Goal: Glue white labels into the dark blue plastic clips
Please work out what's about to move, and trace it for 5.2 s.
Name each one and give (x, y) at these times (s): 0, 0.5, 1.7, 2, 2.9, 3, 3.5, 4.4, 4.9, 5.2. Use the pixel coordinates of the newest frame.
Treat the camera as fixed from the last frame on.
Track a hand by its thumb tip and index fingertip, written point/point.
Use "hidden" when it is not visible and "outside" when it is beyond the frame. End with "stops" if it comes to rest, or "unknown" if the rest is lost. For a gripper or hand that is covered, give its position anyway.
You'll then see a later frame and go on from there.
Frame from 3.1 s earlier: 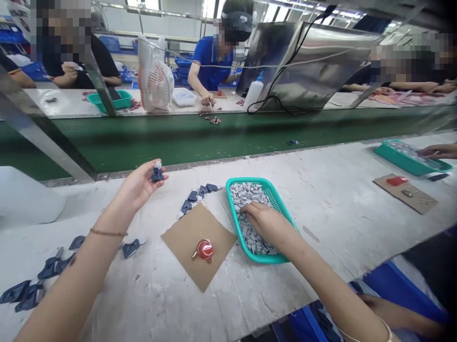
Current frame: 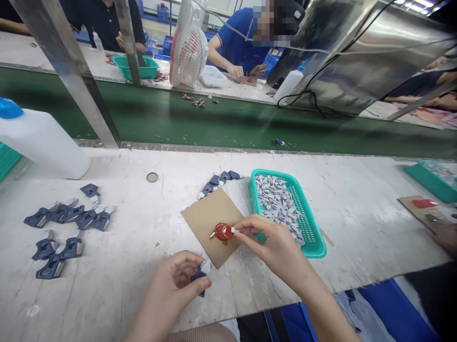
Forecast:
dark blue plastic clip: (200, 278) (198, 259) (207, 264) (197, 262) (203, 278) (203, 278) (202, 275) (180, 270) (127, 240) (129, 235)
small white label: (235, 230) (240, 231) (235, 254) (232, 259) (211, 280) (212, 280) hidden hidden hidden hidden
left hand: (210, 275)/(205, 266) (192, 246)/(197, 243) (205, 253)/(206, 255) (207, 258)/(199, 243) (203, 279)/(207, 247) (202, 280)/(207, 248) (215, 279)/(207, 248) (194, 266)/(181, 247) (139, 234)/(141, 210) (153, 196)/(146, 181)
right hand: (236, 230)/(232, 231) (241, 229)/(240, 230) (236, 257)/(235, 253) (234, 259)/(232, 257) (218, 278)/(212, 281) (218, 278)/(212, 282) (208, 286)/(215, 292) (207, 282)/(190, 267) (274, 199)/(270, 201) (272, 199)/(269, 202)

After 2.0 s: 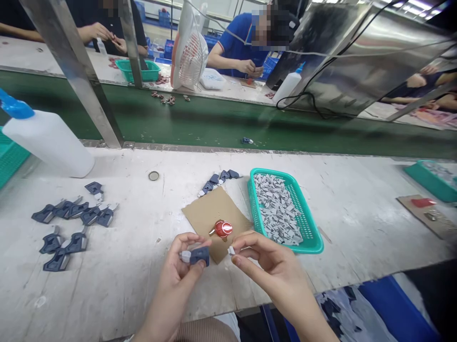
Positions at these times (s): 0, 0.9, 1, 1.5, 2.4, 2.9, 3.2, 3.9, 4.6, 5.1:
dark blue plastic clip: (198, 256) (203, 269) (203, 269) (202, 267) (183, 261) (132, 234) (133, 230) (137, 218) stops
dark blue plastic clip: (247, 141) (247, 141) (247, 141) (247, 141) (247, 141) (247, 141) (247, 141) (192, 123) (189, 253) (188, 274)
small white label: (231, 251) (211, 270) (211, 270) hidden hidden hidden hidden hidden hidden hidden
small white label: hidden hidden hidden hidden hidden hidden hidden (280, 203) (270, 218) (266, 215)
left hand: (208, 251)/(200, 238) (203, 270)/(207, 239) (202, 271)/(208, 240) (215, 269)/(207, 240) (194, 257)/(183, 241) (142, 229)/(143, 207) (155, 193)/(149, 179) (189, 130)/(188, 131) (191, 241)/(183, 240) (191, 264)/(184, 257)
right hand: (233, 251)/(231, 250) (217, 268)/(212, 271) (218, 269)/(212, 272) (209, 276)/(214, 281) (207, 272)/(191, 257) (273, 197)/(269, 199) (270, 197)/(268, 200) (283, 201)/(274, 199) (270, 218)/(267, 213) (267, 219)/(265, 213)

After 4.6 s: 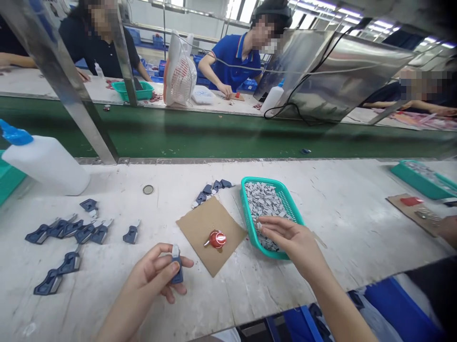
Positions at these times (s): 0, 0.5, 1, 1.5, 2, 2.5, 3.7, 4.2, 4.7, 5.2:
dark blue plastic clip: (176, 267) (176, 289) (187, 293) (190, 288) (194, 283) (189, 286) (158, 237) (143, 226) hidden hidden
dark blue plastic clip: (306, 151) (306, 151) (306, 151) (306, 151) (306, 151) (306, 151) (306, 151) (306, 151) (306, 151) (278, 132)
small white label: (259, 226) (255, 224) (222, 237) (219, 236) (208, 281) (203, 287) hidden hidden hidden hidden
left hand: (181, 255)/(175, 253) (182, 278)/(178, 271) (190, 287)/(190, 278) (196, 287)/(193, 282) (200, 282)/(195, 278) (199, 286)/(194, 281) (160, 234)/(156, 231) (147, 223)/(141, 212) (242, 151)/(238, 147) (243, 151)/(240, 149)
right hand: (258, 226)/(257, 221) (256, 228)/(255, 221) (228, 238)/(220, 237) (227, 237)/(219, 238) (215, 281)/(205, 277) (207, 287)/(195, 285) (266, 204)/(262, 203) (269, 204)/(264, 203) (268, 229)/(259, 231) (263, 226)/(260, 231)

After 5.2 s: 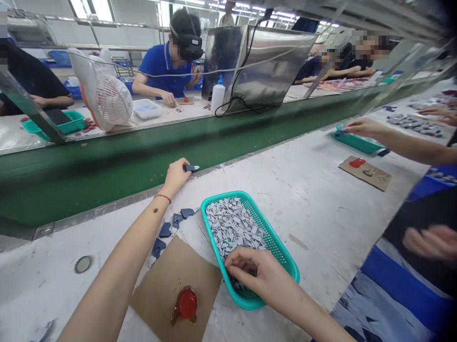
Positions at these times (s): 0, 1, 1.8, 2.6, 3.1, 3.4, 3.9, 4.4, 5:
dark blue plastic clip: (191, 168) outside outside outside outside outside outside outside outside
small white label: hidden (177, 318) (170, 340) outside outside hidden hidden hidden hidden
left hand: (194, 167)/(192, 164) outside outside outside outside outside outside outside (145, 261)/(149, 256)
right hand: (228, 266)/(226, 274) (179, 320)/(178, 313) outside/(171, 331) outside outside outside (220, 269)/(217, 263) (229, 247)/(229, 250) (229, 245)/(221, 240)

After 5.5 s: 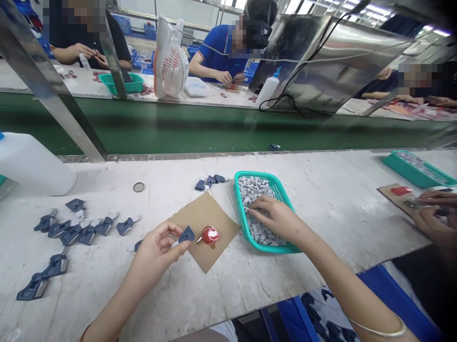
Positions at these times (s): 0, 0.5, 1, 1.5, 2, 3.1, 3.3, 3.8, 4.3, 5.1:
dark blue plastic clip: (186, 236) (187, 264) (195, 270) (197, 272) (205, 263) (206, 284) (205, 283) (206, 282) (145, 239) (142, 235)
dark blue plastic clip: (275, 146) (275, 146) (275, 146) (275, 146) (275, 146) (275, 146) (275, 146) (275, 146) (275, 146) (200, 144)
small white label: hidden (248, 208) (214, 233) (212, 233) (212, 256) (211, 282) (210, 281) (212, 281) hidden hidden
left hand: (192, 241)/(181, 238) (187, 268)/(185, 263) (193, 269)/(200, 267) (193, 274)/(201, 270) (206, 266)/(205, 258) (206, 282)/(212, 277) (206, 282)/(210, 277) (211, 283)/(217, 274) (153, 237)/(155, 236) (200, 151)/(198, 145)
right hand: (252, 209)/(248, 212) (252, 211)/(247, 210) (217, 234)/(210, 233) (217, 234)/(208, 233) (217, 256)/(207, 252) (210, 279)/(215, 273) (206, 282)/(219, 270) (214, 274)/(214, 265) (246, 200)/(242, 199) (255, 212)/(252, 217)

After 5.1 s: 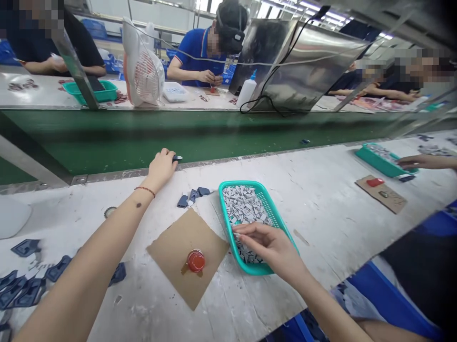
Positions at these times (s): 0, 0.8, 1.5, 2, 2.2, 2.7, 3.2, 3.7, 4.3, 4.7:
dark blue plastic clip: (176, 158) (139, 193) outside outside outside outside outside outside outside (80, 323)
small white label: (236, 234) (238, 251) (200, 265) (192, 265) (194, 265) (180, 321) outside outside hidden hidden
left hand: (180, 162)/(177, 156) (168, 185)/(161, 182) (141, 298)/(159, 286) (157, 306)/(159, 295) (165, 315)/(164, 300) (182, 321)/(177, 307) (183, 341)/(176, 330) outside/(182, 332) (131, 286)/(134, 262) (134, 262)/(131, 244)
right hand: (239, 233)/(238, 236) (239, 253)/(232, 250) (202, 264)/(196, 262) (194, 264)/(187, 266) (193, 267)/(192, 264) (183, 322)/(176, 317) outside outside/(189, 339) (236, 217)/(229, 215) (239, 232)/(236, 228)

